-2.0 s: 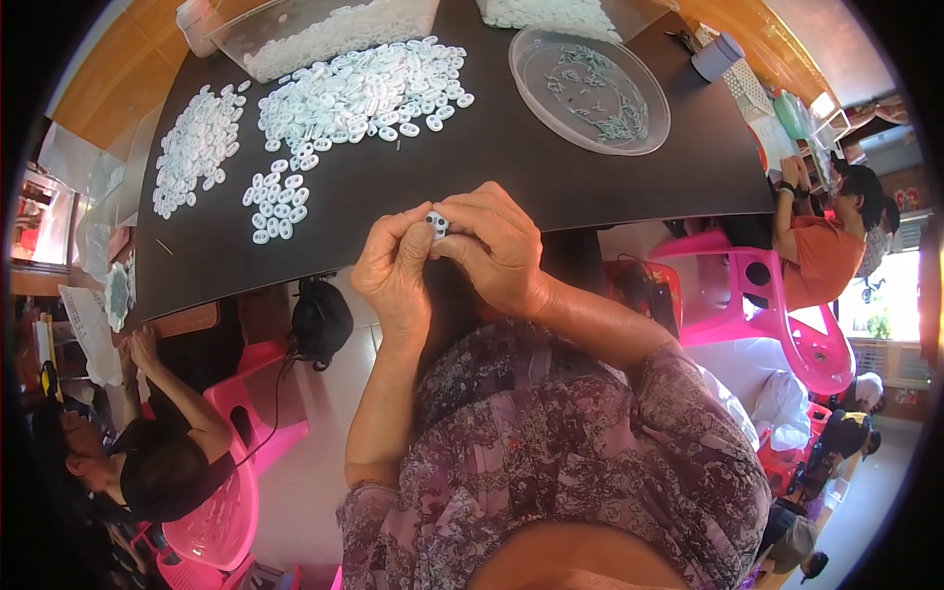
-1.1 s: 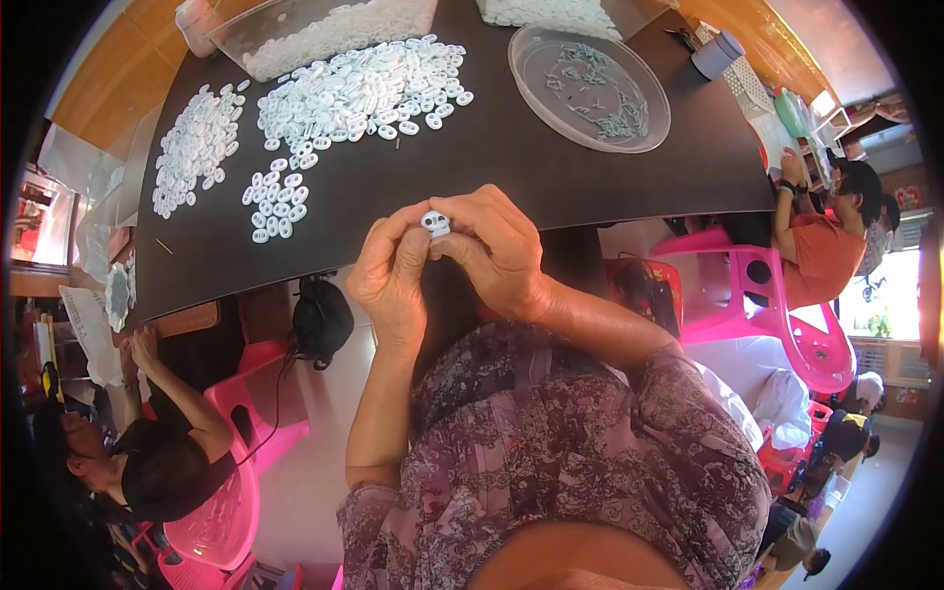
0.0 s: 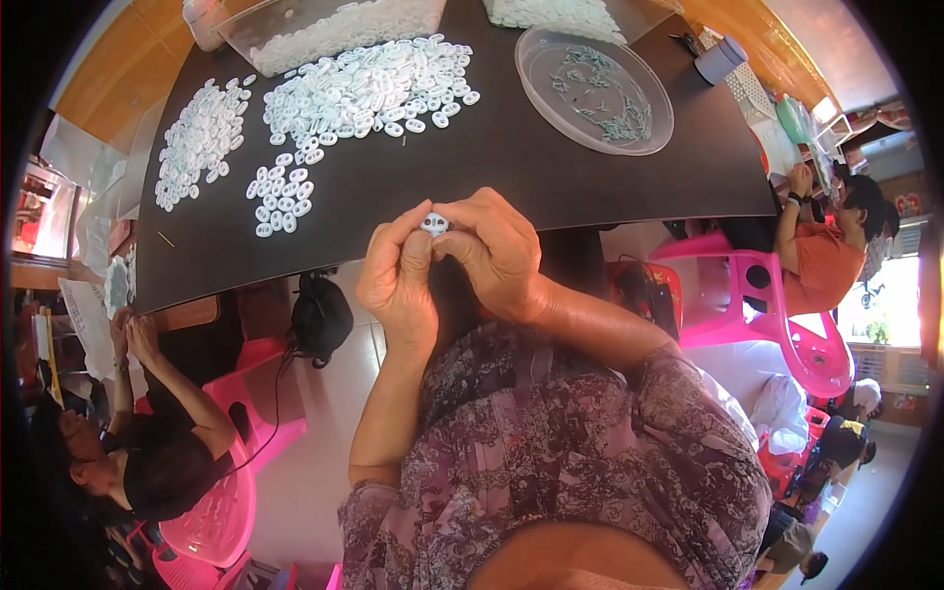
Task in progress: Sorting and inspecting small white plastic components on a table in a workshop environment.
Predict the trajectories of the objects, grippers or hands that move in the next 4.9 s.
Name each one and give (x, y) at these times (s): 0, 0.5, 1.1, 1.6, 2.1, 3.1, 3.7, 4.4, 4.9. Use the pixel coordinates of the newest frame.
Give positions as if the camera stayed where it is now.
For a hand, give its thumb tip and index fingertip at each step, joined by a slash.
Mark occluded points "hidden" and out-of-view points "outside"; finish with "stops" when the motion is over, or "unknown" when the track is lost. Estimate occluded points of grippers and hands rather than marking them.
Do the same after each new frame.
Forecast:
white oval cord lock: (434, 223) (431, 229) (440, 219) (532, 74) hidden hidden hidden hidden hidden
small metal spring: (404, 140) (404, 140) (404, 140) (404, 140) (411, 147) (427, 163) (466, 167) stops
left hand: (425, 230)/(425, 207) (419, 235)/(423, 217) (421, 223)/(429, 204) (411, 197)/(406, 178) (402, 147)/(393, 144) (421, 167)/(423, 174) (373, 151)/(379, 126) (385, 159)/(387, 146) (407, 174)/(418, 160)
right hand: (444, 234)/(440, 207) (438, 234)/(439, 215) (446, 227)/(445, 206) (534, 75)/(537, 65) outside (441, 167)/(441, 160) (475, 166)/(479, 165) stops

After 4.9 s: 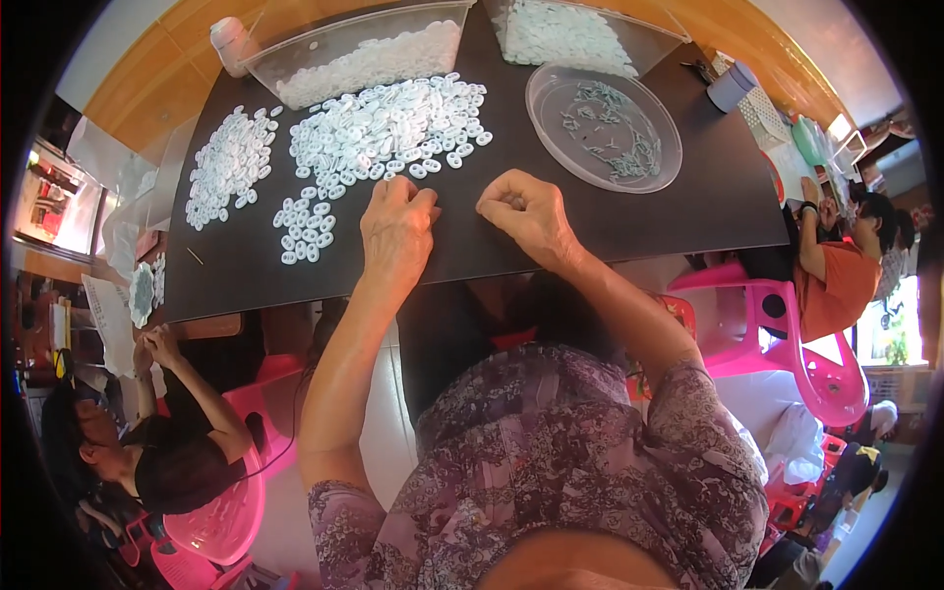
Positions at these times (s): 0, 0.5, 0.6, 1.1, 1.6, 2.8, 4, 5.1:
small metal spring: (478, 212) (478, 208) (476, 209) (450, 225) (445, 233) stops
white plastic cord lock insert: (416, 196) (422, 202) (424, 204) (439, 225) (439, 234) stops
white oval cord lock shell: (454, 159) (454, 159) (454, 159) (454, 159) (454, 159) (454, 159) (454, 158) (449, 218)
left hand: (424, 211)/(434, 198) (410, 211)/(410, 206) (421, 209)/(420, 201) (441, 225)/(444, 225) (442, 233)/(444, 233) (443, 238)/(448, 238) (432, 232)/(437, 228) (433, 236)/(435, 225)
right hand: (486, 207)/(490, 207) (485, 203)/(486, 201) (484, 203)/(484, 200) (459, 219)/(460, 212) (458, 229)/(455, 226) (459, 226)/(458, 229) (460, 168)/(466, 157) (458, 214)/(450, 211)

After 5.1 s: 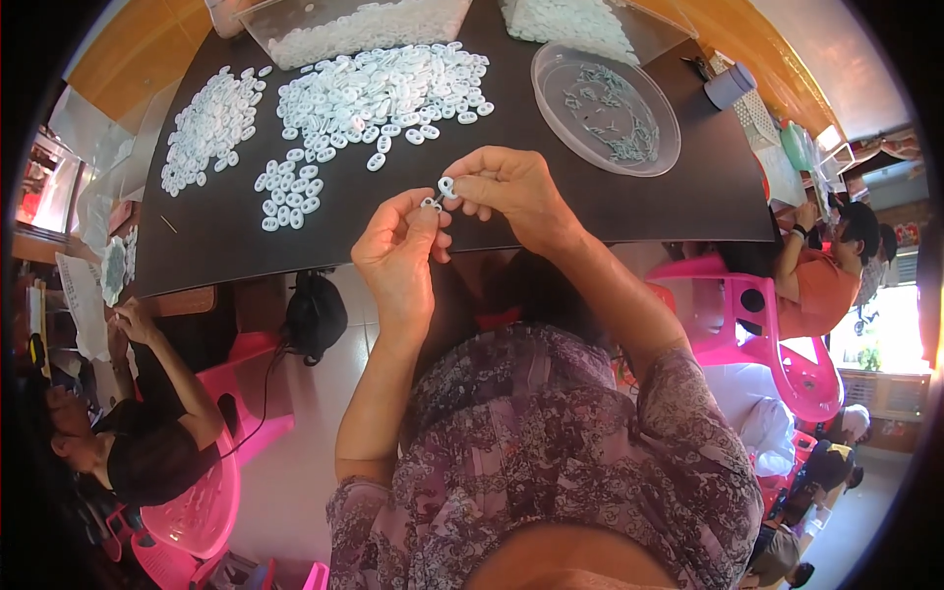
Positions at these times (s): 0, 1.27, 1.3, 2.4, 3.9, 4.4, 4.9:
white plastic cord lock insert: (429, 204) (435, 210) (436, 209) (438, 206) (437, 215) (432, 216) (431, 225)
white oval cord lock shell: (447, 187) (437, 201) (436, 200) (435, 198) (436, 209) (432, 209) (431, 220)
left hand: (429, 204)/(431, 193) (435, 207)/(431, 189) (437, 208)/(432, 189) (427, 203)/(429, 186) (415, 212)/(425, 210) (408, 212)/(422, 211) (408, 231)/(418, 227)
right hand: (457, 183)/(448, 180) (451, 201)/(442, 197) (450, 201)/(442, 198) (444, 218)/(441, 188) (437, 225)/(445, 206) (436, 227)/(436, 206) (435, 225)/(436, 206)

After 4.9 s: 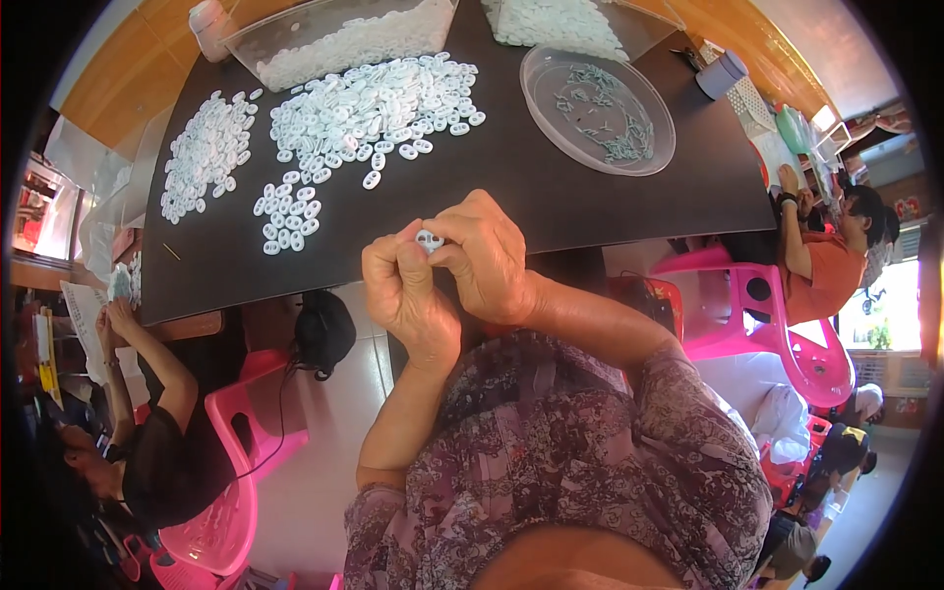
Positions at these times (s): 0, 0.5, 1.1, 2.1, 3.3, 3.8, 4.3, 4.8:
white oval cord lock shell: (428, 239) (420, 243) (531, 50) hidden hidden hidden hidden hidden
left hand: (406, 251)/(416, 246) (401, 251)/(412, 240) (444, 199)/(430, 157) (433, 206)/(418, 167) (441, 199)/(413, 171) (442, 199)/(414, 169) (440, 197)/(406, 166) (425, 205)/(396, 172)
right hand: (432, 243)/(431, 225) (424, 245)/(424, 229) (536, 60)/(536, 47) (493, 6)/outside (317, 150)/(297, 139) (331, 135)/(310, 125) (340, 135)/(320, 122) (341, 144)/(321, 124)

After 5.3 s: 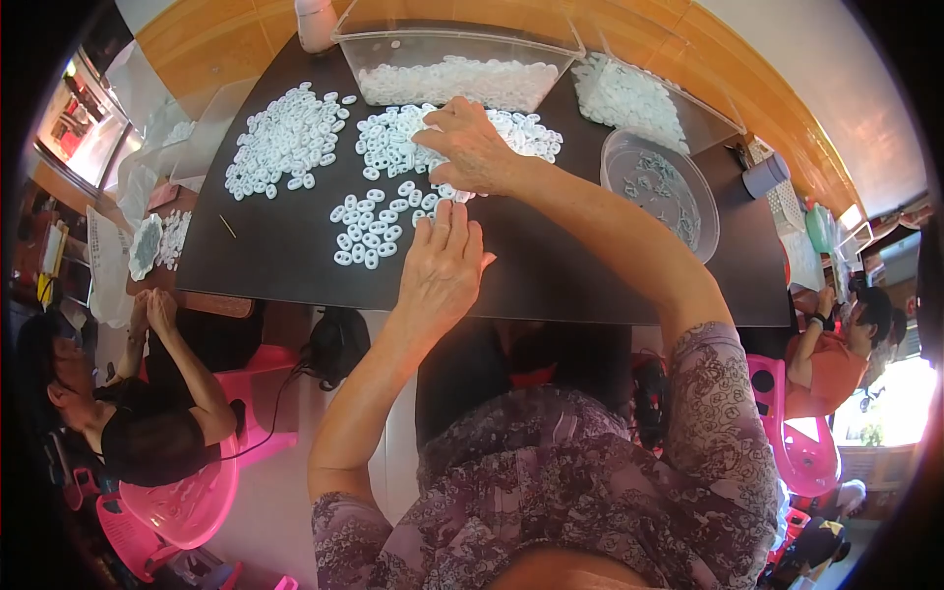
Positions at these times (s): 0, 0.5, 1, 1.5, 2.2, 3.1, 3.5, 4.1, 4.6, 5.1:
left hand: (486, 257)/(474, 222) (481, 257)/(469, 224) (482, 249)/(476, 213) (475, 254)/(466, 223) (454, 246)/(438, 209) (471, 236)/(489, 218) (477, 225)/(484, 220) (466, 223)/(478, 218) (507, 255)/(508, 256) (518, 259)/(520, 262)
right hand: (440, 174)/(419, 142) (463, 181)/(442, 163) (500, 181)/(488, 166) (505, 187)/(500, 177) (495, 198)/(482, 190) (537, 227)/(531, 217) (541, 242)/(535, 232) (636, 223)/(633, 214) (622, 199)/(629, 202) (638, 197)/(641, 197)

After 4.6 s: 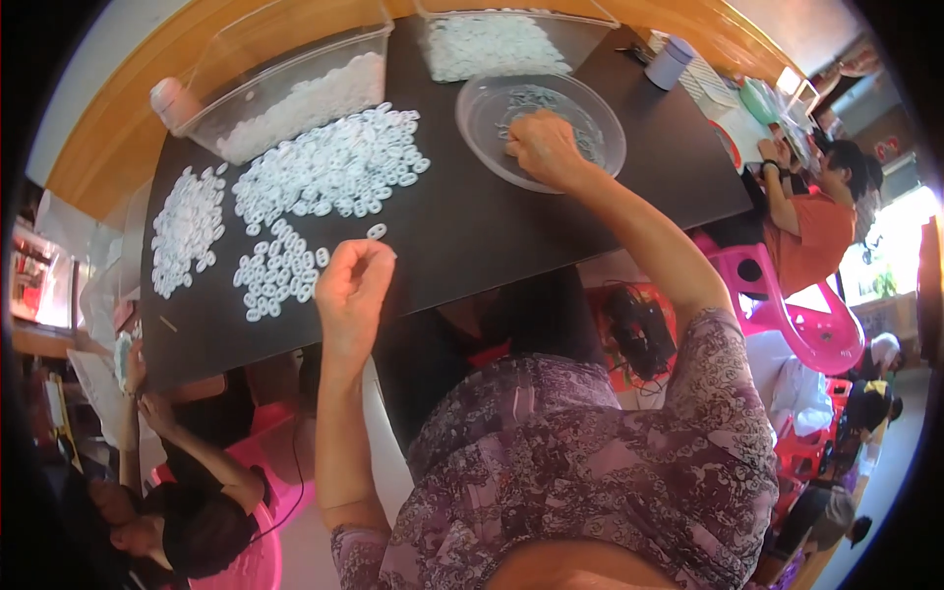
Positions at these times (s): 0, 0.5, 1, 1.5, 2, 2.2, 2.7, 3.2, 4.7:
white plastic cord lock insert: (394, 257) (396, 262) (399, 267) (397, 277) (393, 280) (395, 282) (396, 284) (399, 282) (373, 279)
small metal spring: hidden hidden (427, 243) (409, 270) (404, 278) (403, 278) (403, 281) (403, 279) (382, 274)
left hand: (383, 255)/(386, 255) (391, 256)/(396, 257) (399, 268)/(394, 245) (400, 281)/(397, 264) (397, 286)/(393, 270) (397, 288)/(395, 276) (398, 290)/(397, 282) (399, 289)/(398, 286) (374, 284)/(372, 275)
right hand: (510, 145)/(519, 145) (522, 137)/(525, 136) (445, 236)/(436, 225) (418, 271)/(415, 256) (415, 277)/(412, 265) (416, 279)/(413, 266) (413, 281)/(410, 268) (412, 283)/(407, 275) (393, 234)/(383, 223)

